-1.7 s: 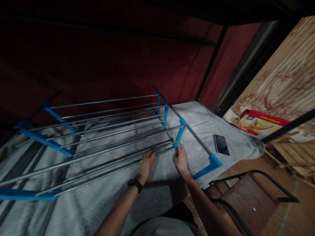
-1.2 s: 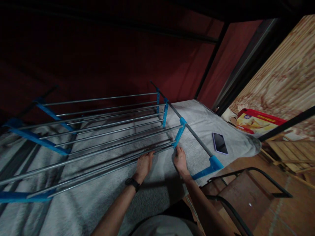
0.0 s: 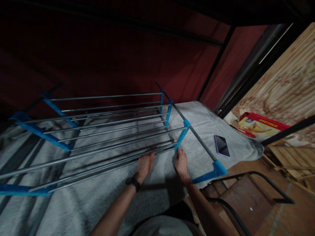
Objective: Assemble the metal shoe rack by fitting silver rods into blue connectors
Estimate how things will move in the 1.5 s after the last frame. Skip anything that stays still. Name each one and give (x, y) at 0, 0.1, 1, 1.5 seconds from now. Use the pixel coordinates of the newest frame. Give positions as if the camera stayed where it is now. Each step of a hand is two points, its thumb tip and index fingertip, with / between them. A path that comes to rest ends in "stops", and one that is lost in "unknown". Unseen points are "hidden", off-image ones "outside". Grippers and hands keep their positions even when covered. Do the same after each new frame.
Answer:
metal shoe rack with silver rods and blue connectors: (118, 132) (120, 132) (131, 135) (133, 134)
left hand: (154, 157)/(157, 153) (154, 157)/(157, 153) (150, 162)/(152, 161) (150, 161)/(153, 160)

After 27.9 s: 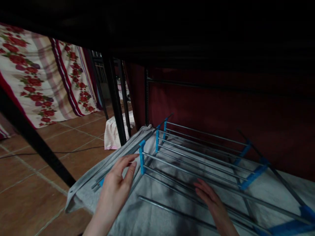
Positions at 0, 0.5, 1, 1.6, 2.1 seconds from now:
left hand: (138, 163)/(140, 158) (146, 142)/(143, 144) (149, 141)/(147, 147) (151, 143)/(148, 147) (153, 144)/(147, 147)

